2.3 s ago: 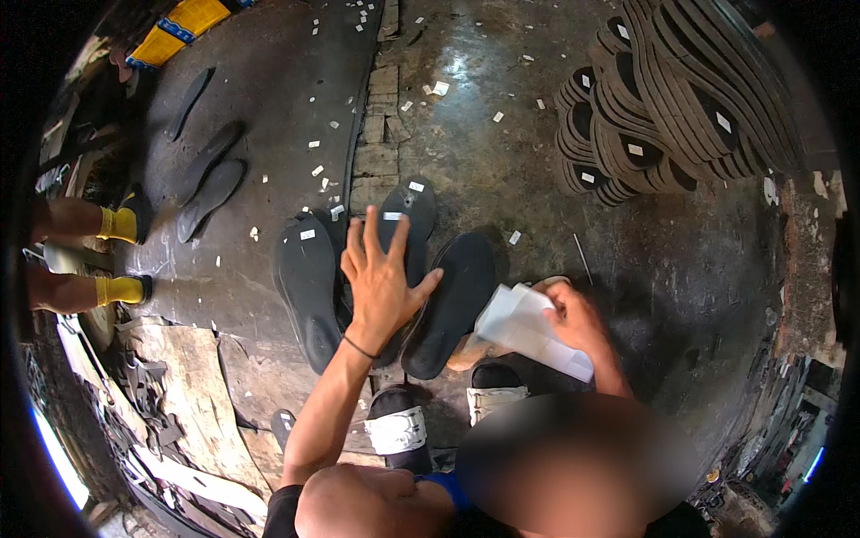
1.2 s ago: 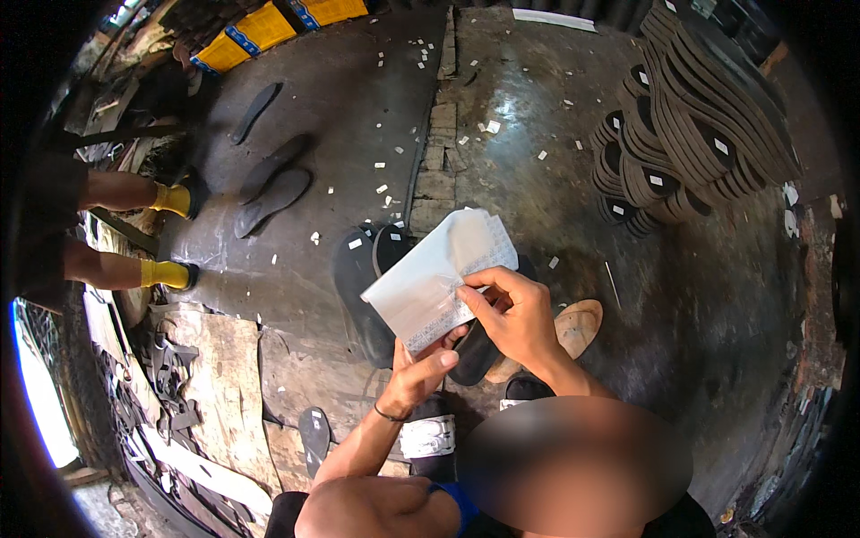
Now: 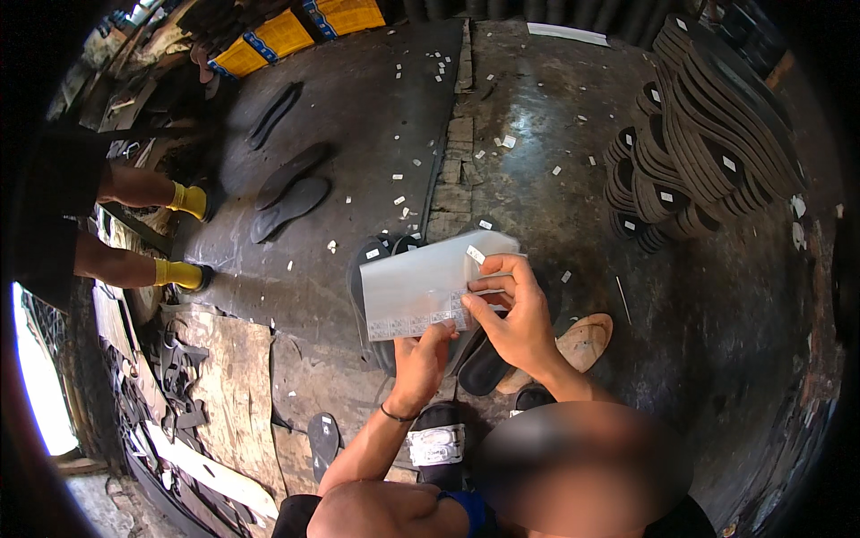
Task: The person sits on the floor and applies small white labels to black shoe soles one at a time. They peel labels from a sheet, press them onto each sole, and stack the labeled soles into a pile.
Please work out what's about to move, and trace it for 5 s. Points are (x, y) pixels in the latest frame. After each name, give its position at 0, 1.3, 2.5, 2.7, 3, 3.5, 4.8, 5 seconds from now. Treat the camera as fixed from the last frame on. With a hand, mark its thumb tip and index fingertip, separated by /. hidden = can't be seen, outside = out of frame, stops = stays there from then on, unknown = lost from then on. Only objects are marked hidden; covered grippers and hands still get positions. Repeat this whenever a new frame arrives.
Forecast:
white label sheet: (430, 285) (433, 291) (549, 357) stops
black sole with white label: hidden hidden (495, 286) (477, 282) (519, 307) (456, 220) (459, 193) (459, 193)
bunch of black soles: (484, 364) (484, 364) (484, 364) (484, 364) (484, 364) (484, 364) (521, 310) (501, 323)
left hand: (445, 321)/(440, 297) (451, 317)/(444, 300) (513, 350)/(516, 321) (472, 307)/(461, 276) (505, 335)/(508, 303) (511, 314)/(501, 256) (526, 332)/(518, 278) (494, 299)/(492, 251)
right hand: (468, 299)/(483, 267) (458, 301)/(477, 266) (551, 275)/(564, 255) (556, 278)/(569, 258) (573, 283)/(586, 264) (545, 288)/(557, 267) (540, 283)/(548, 284) (531, 286)/(531, 294)

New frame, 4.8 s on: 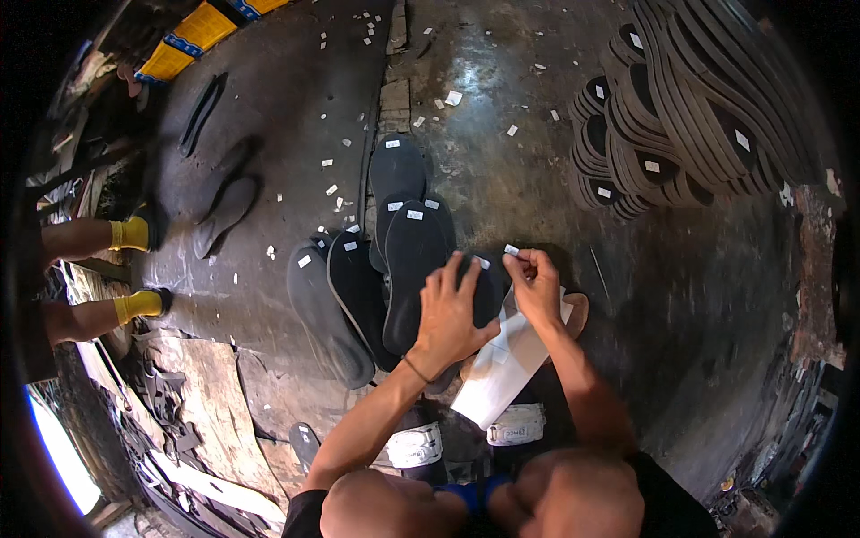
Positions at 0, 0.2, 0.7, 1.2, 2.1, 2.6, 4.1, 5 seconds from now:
thin wooden stick: (599, 273) (599, 273) (599, 273) (522, 243) (553, 168) hidden hidden (556, 251)
thin gray sole template with markings: hidden hidden hidden hidden (504, 207) (632, 347) (513, 291) (495, 299)
bunch of black soles: (481, 296) (460, 314) (481, 292) (439, 260) (435, 349) (506, 283) (460, 337) hidden
left hand: (490, 318)/(475, 259) (450, 285)/(440, 233) (499, 324)/(497, 274) (449, 249)/(377, 202) (456, 354)/(449, 326) (492, 320)/(461, 261) (466, 348)/(458, 320) (454, 349)/(451, 317)
right hand: (502, 259)/(512, 257) (493, 262)/(494, 269) (591, 262)/(601, 250) (534, 257)/(528, 244) (533, 180)/(554, 158) (688, 296)/(690, 275) (472, 295)/(475, 291) (547, 260)/(543, 241)

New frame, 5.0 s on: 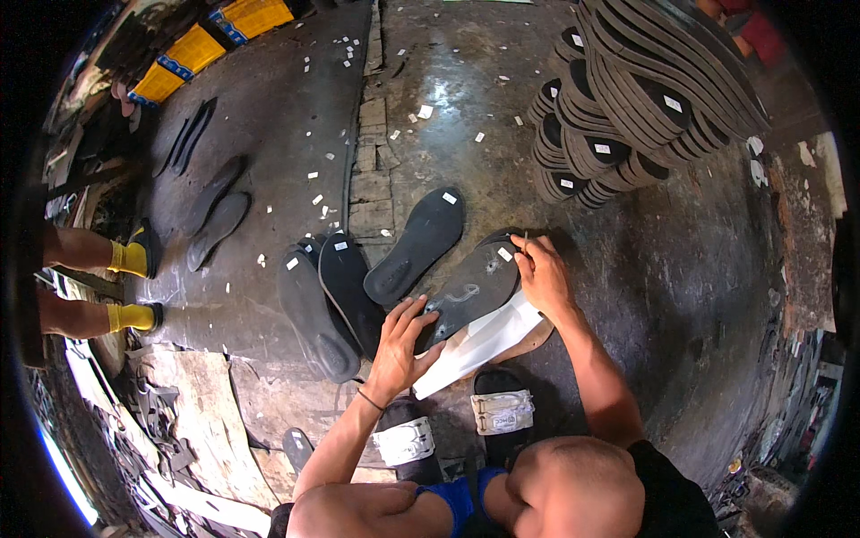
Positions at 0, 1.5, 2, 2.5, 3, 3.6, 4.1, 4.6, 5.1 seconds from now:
thin wooden stick: (525, 242) (545, 225) (550, 225) (555, 225) (560, 226) (519, 236) (523, 231) (527, 227) (518, 227)
thin gray sole template with markings: (470, 288) (468, 276) (481, 280) (488, 272) (453, 254) (477, 284) (491, 271) (486, 279) (482, 279)
left hand: (439, 347)/(433, 315) (440, 331)/(430, 303) (455, 341)/(448, 312) (458, 341)/(445, 316) (437, 313)/(421, 285) (458, 340)/(449, 314) (458, 337)/(449, 309) (468, 335)/(455, 305) (468, 332)/(455, 303)
right hand: (520, 255)/(515, 239) (530, 238)/(527, 227) (519, 246)/(517, 235) (450, 298)/(452, 295) (540, 234)/(535, 225) (496, 251)/(500, 248) (462, 313)/(467, 309) (520, 239)/(519, 228) (499, 241)/(506, 241)

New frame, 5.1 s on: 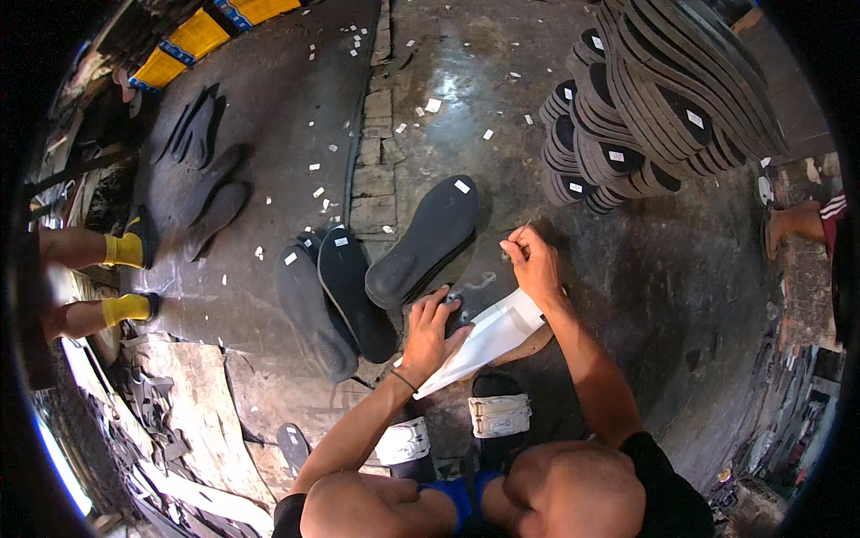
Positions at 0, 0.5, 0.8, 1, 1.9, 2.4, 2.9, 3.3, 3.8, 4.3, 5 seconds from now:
thin wooden stick: (524, 230) (548, 248) (561, 257) (579, 270) stops
thin gray sole template with markings: (484, 280) (496, 271) (441, 232) (498, 322) (488, 325) stops
stack of labeled black soles: (312, 312) (312, 312) (312, 312) (312, 312) (304, 293) (312, 288) (334, 287) (383, 244) (434, 234) (486, 171) (474, 167)
stack of labeled black soles: (353, 292) (353, 292) (353, 292) (353, 292) (353, 292) (369, 279) hidden hidden hidden hidden hidden
bunch of black soles: hidden hidden hidden (444, 226) (467, 247) (729, 39) hidden hidden hidden hidden hidden
small stack of black soles: (215, 221) (215, 221) (215, 221) (215, 221) (215, 221) (215, 221) (215, 221) (215, 221) (215, 221) (235, 213) (296, 301)
small stack of black soles: (211, 184) (211, 184) (211, 184) (211, 184) (211, 184) (211, 184) (211, 184) (211, 184) (211, 184) (211, 184) (238, 237)
left hand: (468, 332)/(455, 303) (465, 331)/(456, 303) (437, 304)/(419, 267) (430, 250)/(397, 218) (343, 279)/(300, 272) (371, 289)/(347, 264) (318, 293)/(303, 296) (370, 292)/(361, 277) (353, 241)/(324, 195) (207, 207)/(190, 216) (313, 345)/(288, 329)
right hand: (503, 243)/(511, 242) (469, 311)/(474, 307) (543, 274)/(552, 261) (461, 260)/(472, 254) (468, 293)/(492, 237) unknown

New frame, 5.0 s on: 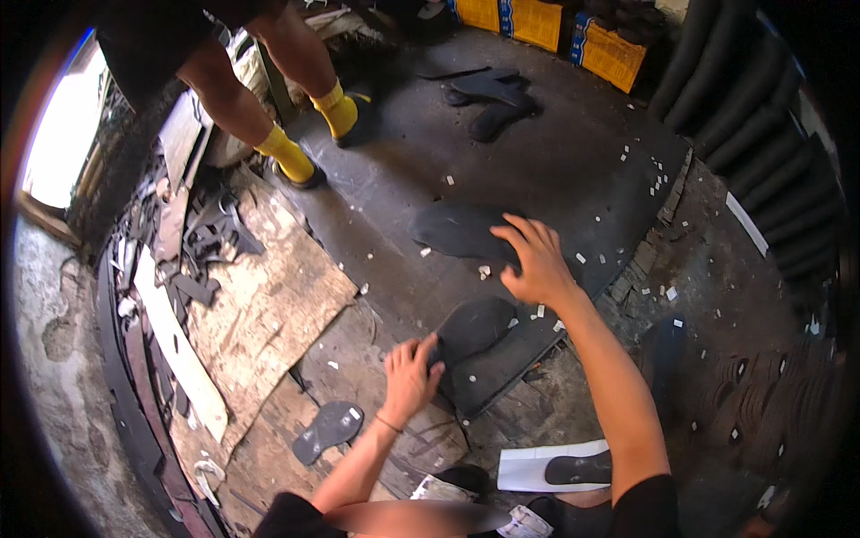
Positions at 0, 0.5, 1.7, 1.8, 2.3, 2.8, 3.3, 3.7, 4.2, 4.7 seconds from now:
small stack of black soles: (468, 231) (526, 266) (529, 315) (529, 315) (529, 315) (529, 315) (529, 315) (536, 297) (526, 320) (557, 296)
loose black soles: (493, 101) (493, 101) (493, 101) (493, 101) (506, 103) (436, 265) (436, 265) (436, 265) (436, 265) (503, 175)
black sole: hidden hidden hidden hidden (490, 76) (488, 103) (491, 168) (465, 265) (461, 232) hidden
left hand: (442, 370)/(435, 339) (461, 375)/(443, 344) (421, 296)/(402, 282) (416, 287)/(399, 279) (490, 99)/(475, 83) (502, 103)/(482, 90) (477, 179)/(462, 161) (432, 280)/(441, 252) (464, 284)/(444, 243) (486, 203)/(474, 153)
right hand: (514, 270)/(502, 234) (523, 314)/(549, 277) (575, 243)/(590, 234) (566, 226)/(579, 216) (558, 220)/(571, 213) (551, 224)/(573, 214) (518, 241)/(526, 203) (535, 330)/(564, 306) (523, 341)/(574, 310) (549, 346)/(590, 304)

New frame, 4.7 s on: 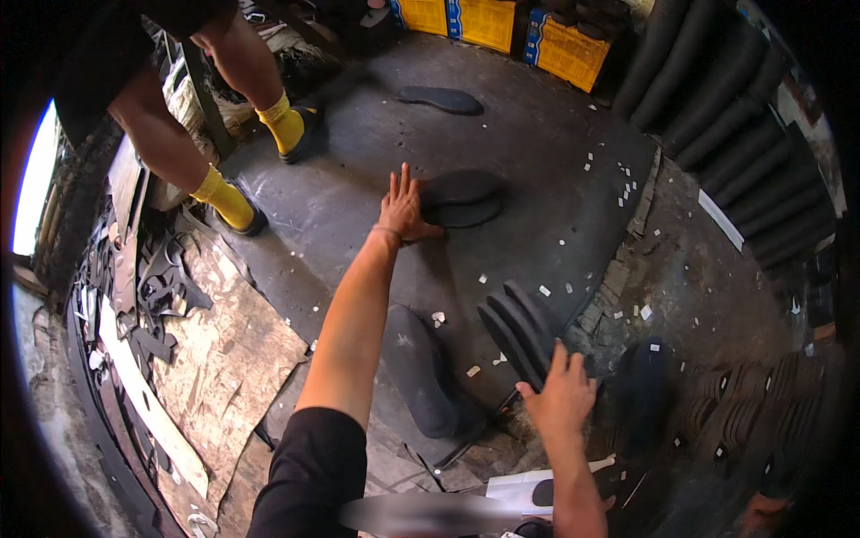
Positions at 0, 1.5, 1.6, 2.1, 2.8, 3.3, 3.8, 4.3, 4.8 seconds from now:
small stack of black soles: (421, 374) (413, 338) (412, 339) (414, 364) stops
small stack of black soles: (521, 334) (489, 322) (490, 323) (504, 337) (484, 363) (475, 367) stops
black sole: (441, 100) (441, 100) (441, 100) (441, 100) (441, 100) (441, 100) (441, 100) (441, 100) (438, 118)
left hand: (437, 233)/(421, 177) (424, 383)/(383, 350) (419, 381)/(379, 348) (431, 387)/(390, 356) (420, 358)/(394, 342) (402, 364)/(393, 352) (375, 356)/(357, 337) (463, 171)/(469, 142) (451, 136)/(461, 116)
right hand: (516, 387)/(558, 341) (485, 369)/(529, 335) (492, 367)/(533, 336) (479, 368)/(529, 339) (477, 360)/(511, 348) (521, 354)/(527, 352) (536, 319)/(552, 313) (532, 254)/(547, 244) (532, 263)/(547, 251)

